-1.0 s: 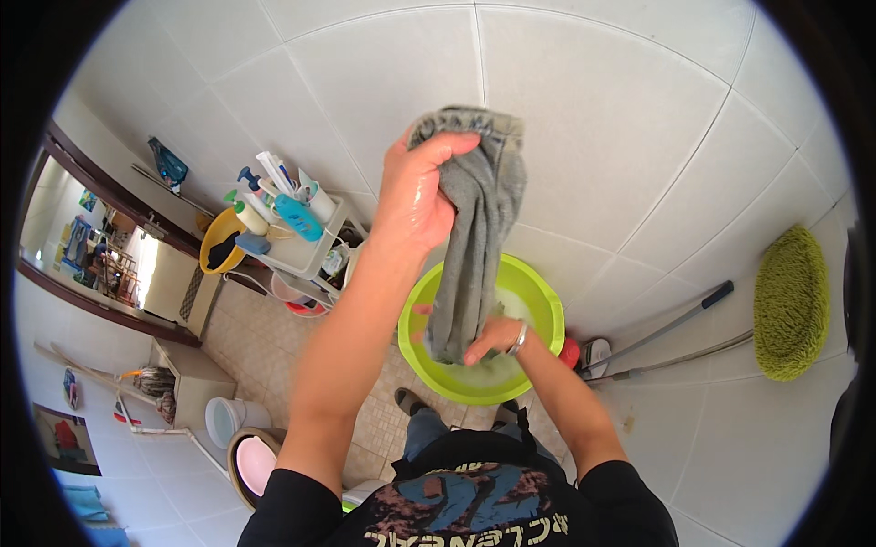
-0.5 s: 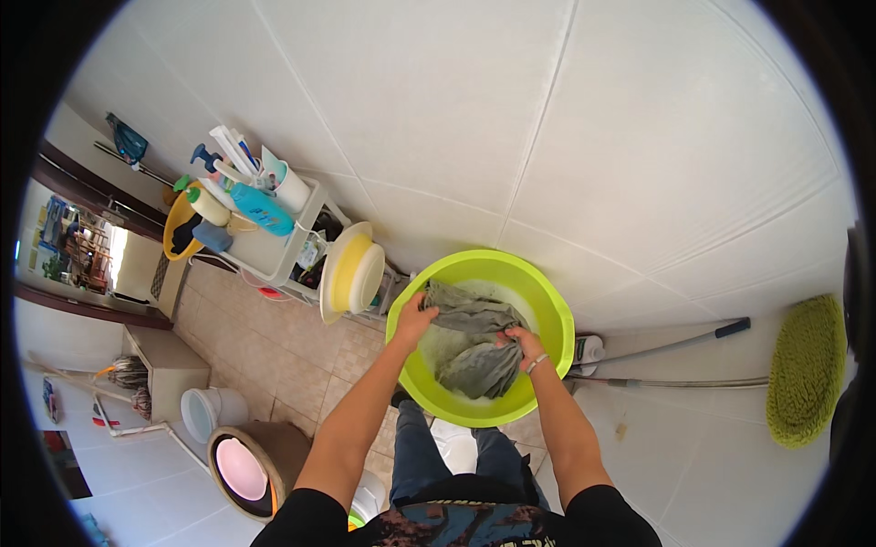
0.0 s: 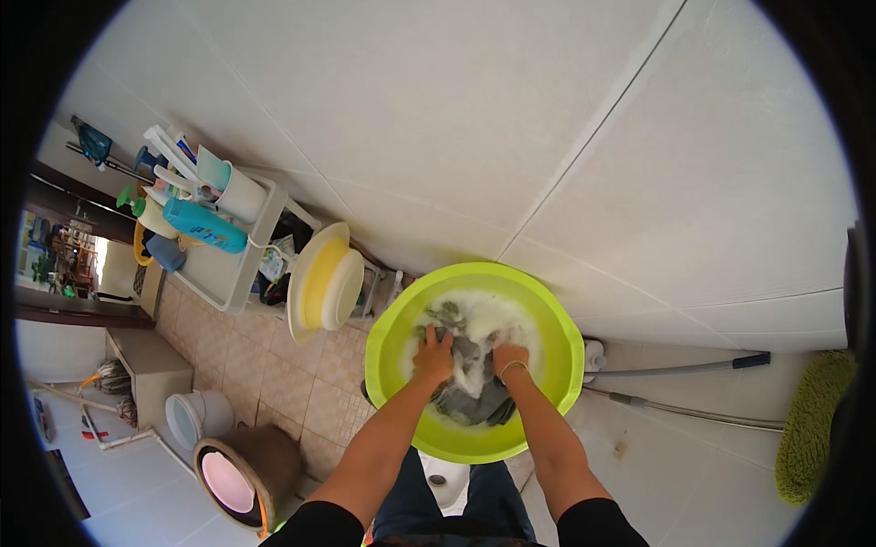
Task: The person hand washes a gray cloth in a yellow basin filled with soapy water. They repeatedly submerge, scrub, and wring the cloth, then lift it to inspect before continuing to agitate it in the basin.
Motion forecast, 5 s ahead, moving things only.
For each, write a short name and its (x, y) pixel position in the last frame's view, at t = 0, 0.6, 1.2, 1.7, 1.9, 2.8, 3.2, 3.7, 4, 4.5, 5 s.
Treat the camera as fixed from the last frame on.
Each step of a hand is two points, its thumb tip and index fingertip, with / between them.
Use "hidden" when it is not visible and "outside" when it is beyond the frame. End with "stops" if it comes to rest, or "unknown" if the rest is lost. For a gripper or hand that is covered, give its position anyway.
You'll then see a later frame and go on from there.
gray cloth: (469, 376) (460, 351) (470, 365) (470, 352) (466, 361) (469, 371) (474, 358) (467, 368) (482, 392) (471, 353) (475, 359)
left hand: (453, 355)/(449, 329) (454, 331)/(471, 329) (451, 352)/(449, 320) (457, 317)/(461, 311) (449, 334)/(461, 329) (462, 321)/(455, 317) (456, 334)/(468, 322) (441, 343)/(464, 341) (479, 411)/(498, 408) (463, 376)/(451, 347) (459, 335)/(450, 341)
right hand: (500, 354)/(501, 345) (435, 376)/(446, 374) (491, 353)/(498, 331) (445, 381)/(440, 375) (427, 384)/(430, 379) (478, 347)/(474, 334) (431, 386)/(433, 377) (497, 329)/(502, 349) (498, 341)/(466, 342) (508, 372)/(505, 327) (491, 361)/(481, 349)

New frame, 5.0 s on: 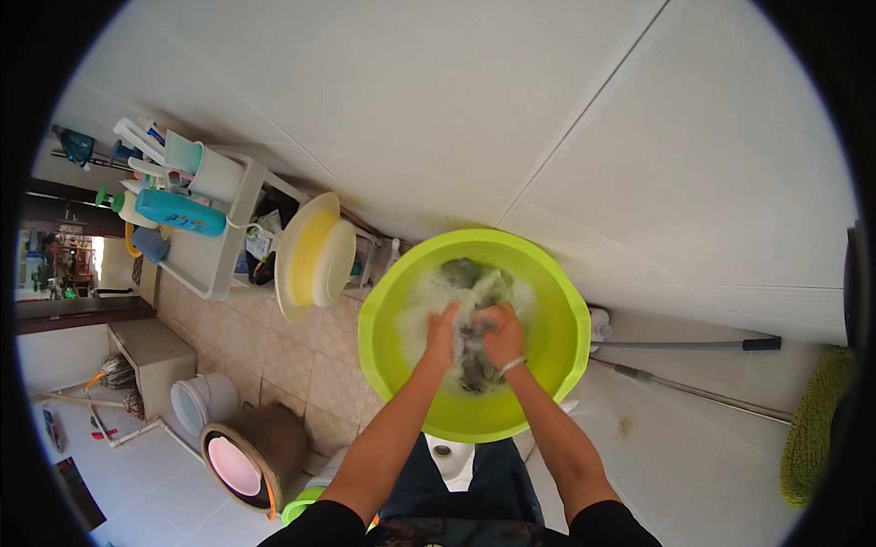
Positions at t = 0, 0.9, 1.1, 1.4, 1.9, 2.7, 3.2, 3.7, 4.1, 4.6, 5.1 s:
gray cloth: (474, 328) (470, 326) (469, 335) (463, 338) (454, 325) (459, 318) (473, 361) (468, 318) (460, 315) (478, 340) (471, 345)
left hand: (456, 303)/(447, 308) (461, 331)/(440, 302) (474, 331)/(458, 307) (461, 306)/(458, 295) (438, 310)/(446, 312) (454, 357)/(452, 336) (442, 351)/(449, 331) (469, 350)/(472, 295) (452, 336)/(455, 300) (476, 353)/(469, 298) (437, 260)/(452, 237)
right hand: (491, 331)/(480, 318) (497, 312)/(502, 291) (492, 329)/(498, 308) (474, 320)/(466, 315) (432, 351)/(440, 346) (487, 340)/(486, 321) (497, 383)/(468, 348) (486, 345)/(495, 315) (469, 347)/(474, 333) (484, 370)/(484, 325) (521, 360)/(472, 244)

